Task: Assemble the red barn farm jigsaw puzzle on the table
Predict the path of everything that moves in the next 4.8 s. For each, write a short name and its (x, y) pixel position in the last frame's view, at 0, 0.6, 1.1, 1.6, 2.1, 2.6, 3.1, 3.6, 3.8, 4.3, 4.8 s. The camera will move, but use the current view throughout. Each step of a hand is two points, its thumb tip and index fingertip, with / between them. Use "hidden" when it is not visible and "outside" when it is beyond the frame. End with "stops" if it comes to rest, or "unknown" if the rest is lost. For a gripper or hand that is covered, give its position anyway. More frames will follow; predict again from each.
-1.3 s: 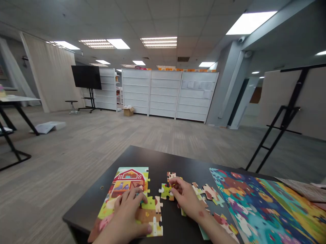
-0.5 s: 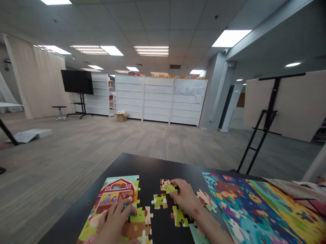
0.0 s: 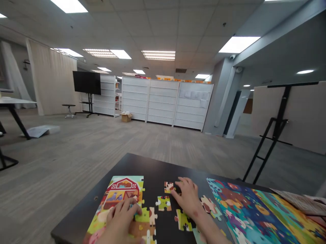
brown-spotted cow jigsaw piece: (169, 186) (165, 199) (162, 206) (156, 215) (155, 215) (156, 199) stops
white fence jigsaw piece: hidden hidden (192, 199) (192, 199) (192, 199) (192, 199) (187, 199) (175, 210) (166, 226) (165, 233) (164, 235)
left hand: outside/(141, 218) outside/(141, 219) outside/(141, 218) outside/(141, 218) outside/(141, 219) (135, 243)/(141, 219) (150, 236)/(158, 220) outside/(157, 206) outside/(158, 211) outside/(159, 214) outside/(159, 231)
right hand: (176, 189)/(175, 185) (169, 191)/(166, 192) (166, 197)/(159, 197) (161, 214)/(156, 212) (162, 222)/(157, 224) (169, 197)/(164, 195) (189, 200)/(186, 192) (175, 206)/(175, 203) (166, 221)/(168, 215) (167, 226)/(165, 224) (179, 195)/(176, 200)

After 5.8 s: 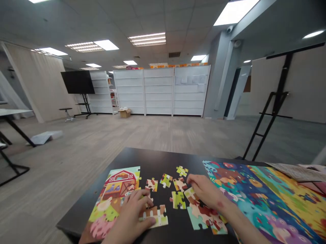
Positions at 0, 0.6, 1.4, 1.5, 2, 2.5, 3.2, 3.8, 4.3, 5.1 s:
brown-spotted cow jigsaw piece: (151, 184) (151, 184) (151, 184) (151, 184) (151, 184) (151, 184) (151, 184) (151, 184) (151, 184) (169, 191)
white fence jigsaw piece: (191, 195) (191, 195) (161, 212) (158, 210) (168, 209) (170, 214) (174, 220) stops
green grass jigsaw piece: (178, 200) (178, 200) (178, 200) (178, 200) (178, 200) (178, 200) (178, 200) (180, 190) (180, 188) (182, 185)
left hand: (149, 220)/(152, 210) (150, 219)/(152, 210) (163, 222)/(165, 206) (162, 215)/(166, 203) (163, 213)/(168, 196) (159, 224)/(166, 216) (159, 223)/(167, 221) (158, 230)/(167, 229) (142, 207)/(148, 196) (142, 213)/(149, 200)
right hand: (193, 180)/(189, 186) (202, 198)/(196, 194) (173, 210)/(169, 211) (168, 208)/(163, 206) (171, 202)/(170, 195) (173, 208)/(167, 208) (197, 181)/(187, 177) (188, 193)/(183, 185) (184, 189)/(180, 185) (175, 197)/(170, 193)

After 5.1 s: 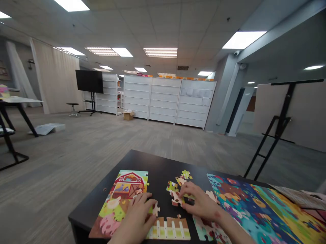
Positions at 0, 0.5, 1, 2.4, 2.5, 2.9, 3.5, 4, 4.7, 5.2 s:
brown-spotted cow jigsaw piece: (177, 198) (176, 208) (175, 202) (164, 192) (164, 192) (164, 192) (164, 192) (164, 192) (164, 185) (170, 194)
cow legs jigsaw piece: (181, 181) (181, 181) (181, 181) (181, 181) (181, 181) (181, 181) (179, 179) (179, 206) (175, 207) (175, 207)
pink cow body jigsaw piece: (211, 197) (211, 197) (211, 197) (210, 195) (204, 191) (195, 186) (197, 186) stops
left hand: (151, 216)/(157, 204) (151, 214)/(158, 205) (166, 231)/(175, 216) (166, 220)/(168, 209) (165, 220)/(169, 210) (163, 221)/(168, 210) (163, 221)/(168, 210) (162, 221)/(174, 208) (166, 219)/(174, 213) (166, 220)/(175, 215)
right hand: (182, 204)/(177, 200) (185, 214)/(178, 214) (183, 204)/(180, 206) (210, 196)/(205, 187) (205, 190)/(200, 184) (193, 188)/(191, 187) (179, 184)/(177, 181) (180, 200)/(173, 200) (170, 190)/(171, 193) (180, 202)/(171, 201)

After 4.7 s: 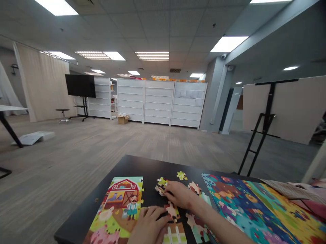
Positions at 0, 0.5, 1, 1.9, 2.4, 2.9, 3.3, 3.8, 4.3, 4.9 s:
yellow-green jigsaw piece: (182, 176) (182, 176) (182, 176) (182, 176) (182, 176) (182, 176) (182, 176) (182, 176) (182, 176) (161, 179)
brown-spotted cow jigsaw piece: (160, 190) (167, 199) (169, 197) (168, 198) stops
left hand: (163, 226)/(171, 219) (163, 227)/(173, 220) (156, 227)/(171, 220) (157, 228)/(173, 220) (157, 229)/(175, 223) (156, 225)/(173, 221) (159, 225)/(170, 222) unknown
right hand: (167, 194)/(167, 198) (177, 206)/(168, 206) (175, 209)/(166, 206) (183, 216)/(175, 212) (184, 217)/(173, 211) (180, 220)/(169, 203) (179, 221)/(168, 208) (190, 180)/(184, 173) (178, 173)/(179, 172) (160, 171)/(160, 174)

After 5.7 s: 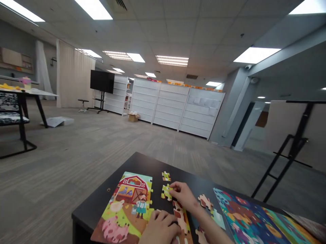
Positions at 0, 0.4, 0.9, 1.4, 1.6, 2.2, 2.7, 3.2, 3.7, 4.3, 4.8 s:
yellow-green jigsaw piece: (167, 192) (166, 199) (167, 205) (167, 205) (167, 205) (167, 205) (165, 205) (165, 192) (163, 188) stops
pink cow body jigsaw piece: (205, 202) (205, 202) (205, 202) (205, 202) (205, 202) (205, 202) (205, 202) (205, 202) (203, 202) (182, 197) (170, 209)
left hand: (177, 238)/(178, 233) outside/(180, 235) (171, 234)/(173, 217) (171, 234)/(175, 215) (166, 233)/(174, 214) (163, 208)/(167, 191) (161, 206)/(167, 195) (161, 192)/(165, 188) (165, 202)/(169, 197) (169, 209)/(171, 194) (165, 206)/(169, 200)
right hand: (169, 192)/(169, 190) (169, 198)/(169, 198) (174, 196)/(172, 198) (192, 211)/(189, 215) (189, 219)/(180, 216) (191, 221)/(181, 219) (191, 223)/(181, 217) (190, 223)/(183, 222) (208, 207)/(207, 205) (188, 198)/(183, 187) (185, 199)/(179, 196)

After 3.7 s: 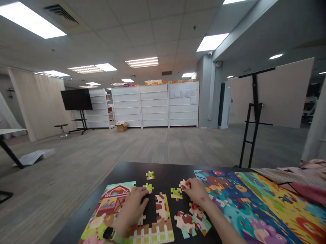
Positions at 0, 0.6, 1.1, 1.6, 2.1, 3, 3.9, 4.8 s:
yellow-green jigsaw piece: (149, 188) (149, 188) (149, 188) (149, 188) (149, 188) (146, 187) (136, 192) (137, 192)
pink cow body jigsaw piece: (184, 185) (159, 188) (150, 203) (150, 213) (151, 215) stops
left hand: (146, 199)/(151, 193) (145, 203)/(147, 189) (143, 202)/(147, 195) (144, 210)/(150, 204) (142, 223)/(150, 213) (125, 205)/(132, 203) (125, 211)/(128, 205) (124, 212)/(130, 201)
right hand: (187, 188)/(187, 186) (160, 188)/(159, 179) (160, 189)/(156, 188) (158, 210)/(153, 211) (161, 198)/(156, 201) (148, 184)/(148, 184) (141, 189)/(142, 189) (198, 228)/(188, 211)

